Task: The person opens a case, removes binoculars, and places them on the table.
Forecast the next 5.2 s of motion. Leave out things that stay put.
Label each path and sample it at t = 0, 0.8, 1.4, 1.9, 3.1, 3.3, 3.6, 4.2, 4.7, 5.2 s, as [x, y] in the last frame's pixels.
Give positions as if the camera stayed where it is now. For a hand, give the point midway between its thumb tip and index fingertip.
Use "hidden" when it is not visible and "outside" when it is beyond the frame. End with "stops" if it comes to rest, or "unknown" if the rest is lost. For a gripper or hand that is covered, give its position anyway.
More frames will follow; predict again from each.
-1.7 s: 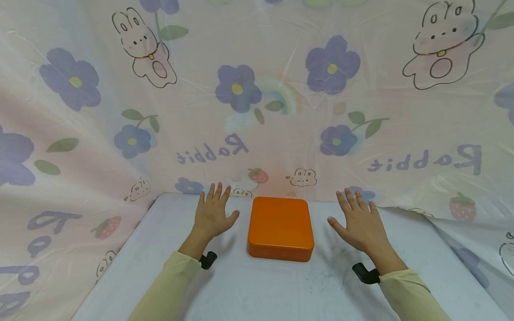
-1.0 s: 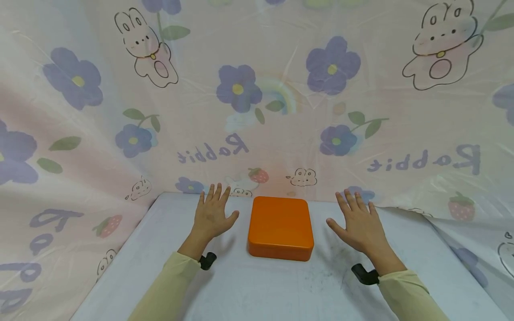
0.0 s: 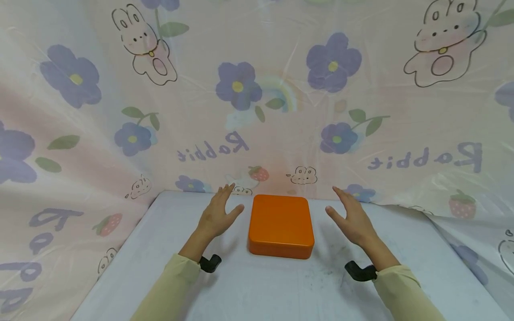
left hand: [241, 195] [251, 205] [258, 221] [262, 226] stops
right hand: [333, 198] [325, 207] [311, 223] [305, 229] [303, 234] stops

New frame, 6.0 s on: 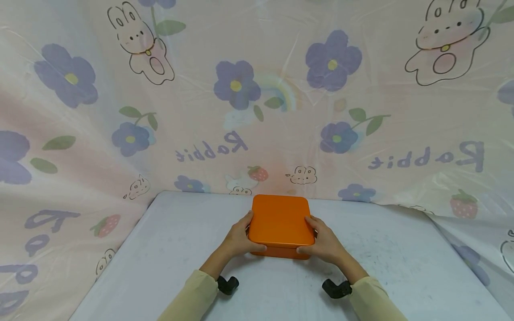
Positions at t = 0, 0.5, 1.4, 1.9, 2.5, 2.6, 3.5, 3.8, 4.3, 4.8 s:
orange square lid: [281, 219] [281, 218] [282, 219] [282, 218] [282, 218] [282, 218] [282, 216] [283, 215] [285, 212] [284, 208]

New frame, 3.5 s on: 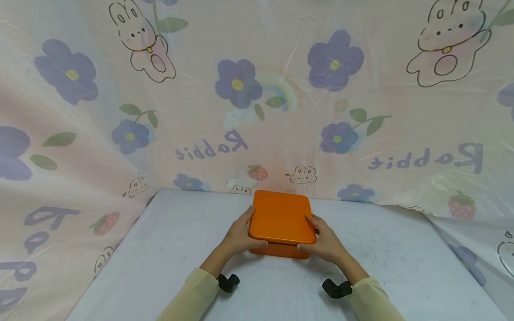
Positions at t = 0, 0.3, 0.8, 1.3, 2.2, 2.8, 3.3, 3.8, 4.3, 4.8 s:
orange square lid: [282, 216] [283, 214] [285, 211] [283, 207] [268, 199] [255, 199] [246, 199] [234, 202] [224, 207] [217, 214]
left hand: [264, 224] [264, 222] [266, 219] [262, 215] [246, 210] [234, 211] [224, 213] [211, 216] [200, 222] [192, 229]
right hand: [304, 230] [305, 229] [307, 226] [305, 222] [289, 213] [278, 211] [268, 211] [256, 212] [247, 216] [239, 222]

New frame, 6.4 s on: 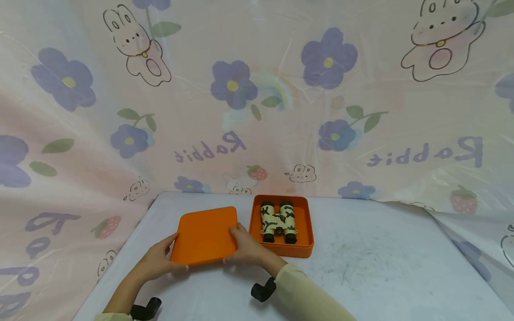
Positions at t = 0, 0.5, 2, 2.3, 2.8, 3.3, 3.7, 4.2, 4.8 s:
left hand: [184, 252] [183, 258] [183, 262] [185, 259] [200, 241] [223, 234] [240, 227] [249, 226] [259, 227]
right hand: [227, 245] [226, 251] [223, 259] [221, 258] [233, 253] [259, 240] [267, 233] [276, 224] [280, 224]

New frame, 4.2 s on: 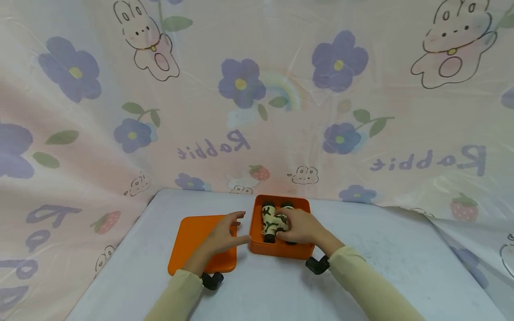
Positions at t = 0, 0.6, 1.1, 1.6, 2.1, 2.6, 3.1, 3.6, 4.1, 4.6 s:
camouflage binoculars: [279, 221] [278, 221] [279, 222] [279, 221] [278, 221] [278, 221] [278, 219] [280, 219] [285, 218] [295, 216]
left hand: [250, 226] [260, 227] stops
right hand: [278, 225] [281, 225] [281, 225] [280, 226] [279, 225] [279, 225] [279, 224] [281, 223] [287, 222] [298, 219]

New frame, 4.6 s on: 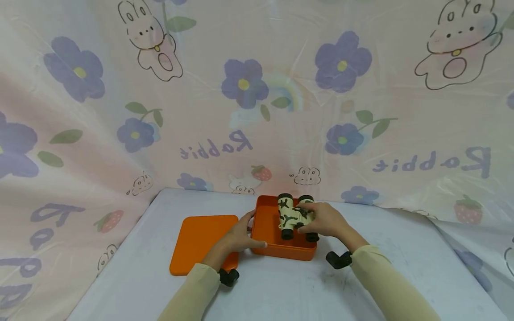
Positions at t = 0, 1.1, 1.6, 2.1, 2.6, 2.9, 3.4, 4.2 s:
camouflage binoculars: [297, 217] [322, 212] [331, 216] [335, 222] [339, 228] [338, 231] [336, 233] [337, 235]
right hand: [300, 220] [324, 214] [333, 218] [339, 224] [342, 230] [341, 233] [340, 236] [341, 239]

